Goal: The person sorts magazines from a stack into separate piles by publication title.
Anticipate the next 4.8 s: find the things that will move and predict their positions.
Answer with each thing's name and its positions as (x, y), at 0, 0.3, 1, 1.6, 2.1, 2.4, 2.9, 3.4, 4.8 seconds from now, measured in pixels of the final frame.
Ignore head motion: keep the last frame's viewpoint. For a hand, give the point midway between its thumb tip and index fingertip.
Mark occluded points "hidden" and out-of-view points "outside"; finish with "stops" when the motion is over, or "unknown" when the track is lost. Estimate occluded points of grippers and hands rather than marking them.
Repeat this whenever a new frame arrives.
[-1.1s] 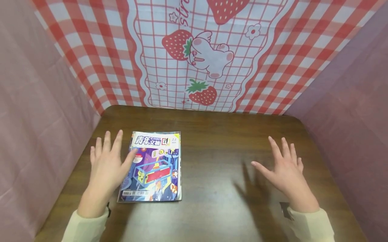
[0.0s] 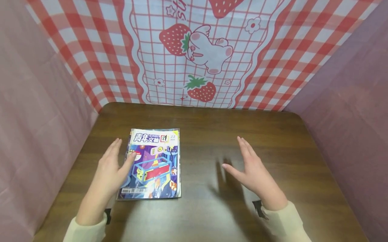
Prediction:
purple illustrated magazine, issue 22: (151, 162) (151, 162) (151, 162) (151, 162) (151, 163) (151, 163) (152, 163) (154, 162) (163, 149)
left hand: (132, 145) (132, 150) (129, 159) (130, 165) (130, 171) (131, 175) (133, 175) (135, 174) (144, 162)
right hand: (234, 150) (221, 153) (195, 159) (183, 165) (180, 175) (179, 175) (178, 176) (179, 176) (189, 165)

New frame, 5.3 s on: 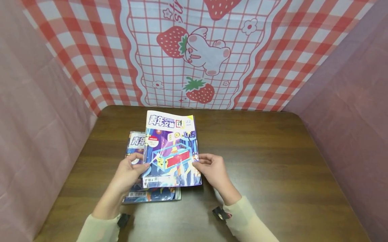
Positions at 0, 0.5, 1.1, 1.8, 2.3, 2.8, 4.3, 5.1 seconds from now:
purple illustrated magazine, issue 22: (172, 148) (183, 145) (195, 144) (208, 143) (220, 142) (231, 143) (259, 151) (268, 157)
left hand: (153, 162) (164, 157) (176, 155) (190, 152) (201, 150) (212, 149) (240, 153) (247, 158)
right hand: (198, 160) (209, 157) (220, 155) (234, 154) (245, 155) (255, 155) (282, 166) (290, 172)

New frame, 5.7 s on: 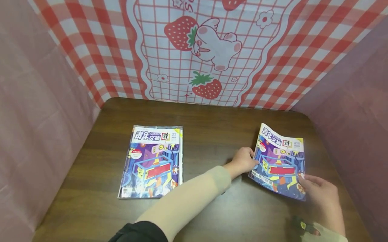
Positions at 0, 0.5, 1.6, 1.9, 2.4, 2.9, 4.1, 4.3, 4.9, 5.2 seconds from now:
left hand: (259, 161) (259, 163) (254, 162) (251, 161) (253, 156) (246, 152) (221, 150) (217, 151) (198, 151) (186, 151)
right hand: (304, 176) (303, 177) (301, 180) (303, 179) (299, 173) (286, 163) (258, 158) (251, 158) (235, 160) (220, 162)

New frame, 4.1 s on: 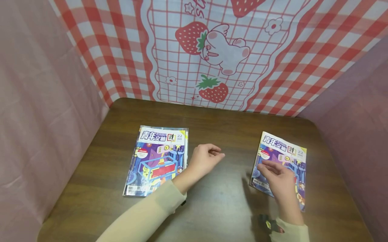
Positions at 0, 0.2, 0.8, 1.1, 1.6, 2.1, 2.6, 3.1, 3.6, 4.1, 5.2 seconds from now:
purple illustrated magazine, issue 22: (158, 160) (158, 160) (158, 160) (158, 160) (158, 160) (158, 160) (158, 160) (158, 160) (157, 162) (157, 161) (166, 160)
left hand: (226, 153) (222, 153) (204, 152) (192, 152) (175, 157) (157, 158) (142, 159) (138, 161) (137, 170) (138, 172) (147, 169)
right hand: (262, 163) (255, 162) (239, 163) (225, 165) (212, 167) (198, 169) (192, 171) (189, 172) (188, 172) (188, 173) (192, 174)

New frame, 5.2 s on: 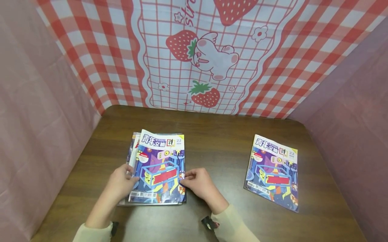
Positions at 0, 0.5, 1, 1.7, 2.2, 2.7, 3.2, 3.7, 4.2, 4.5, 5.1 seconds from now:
purple illustrated magazine, issue 22: (159, 166) (164, 164) (170, 161) (183, 154) (193, 151) (204, 151) (215, 151) (227, 151) (238, 154) (248, 156) (264, 161)
left hand: (140, 176) (145, 175) (151, 170) (163, 163) (173, 161) (184, 159) (195, 156) (206, 154) (217, 155) (226, 156) (241, 157)
right hand: (186, 179) (190, 176) (195, 172) (210, 166) (220, 165) (230, 165) (241, 165) (251, 166) (262, 168) (270, 172) (285, 178)

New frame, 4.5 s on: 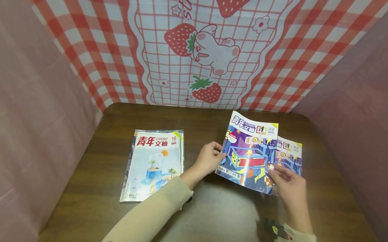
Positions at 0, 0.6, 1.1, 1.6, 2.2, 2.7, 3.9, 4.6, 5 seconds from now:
purple illustrated magazine, issue 22: (250, 152) (267, 157) (275, 161) (277, 166) (278, 168) (276, 168) stops
left hand: (228, 152) (243, 153) (251, 155) (254, 159) (253, 163) (251, 155) (222, 153) (195, 153) (175, 154)
right hand: (274, 167) (289, 174) (296, 178) (299, 182) (300, 186) (304, 183) (261, 164) (232, 163) (221, 162)

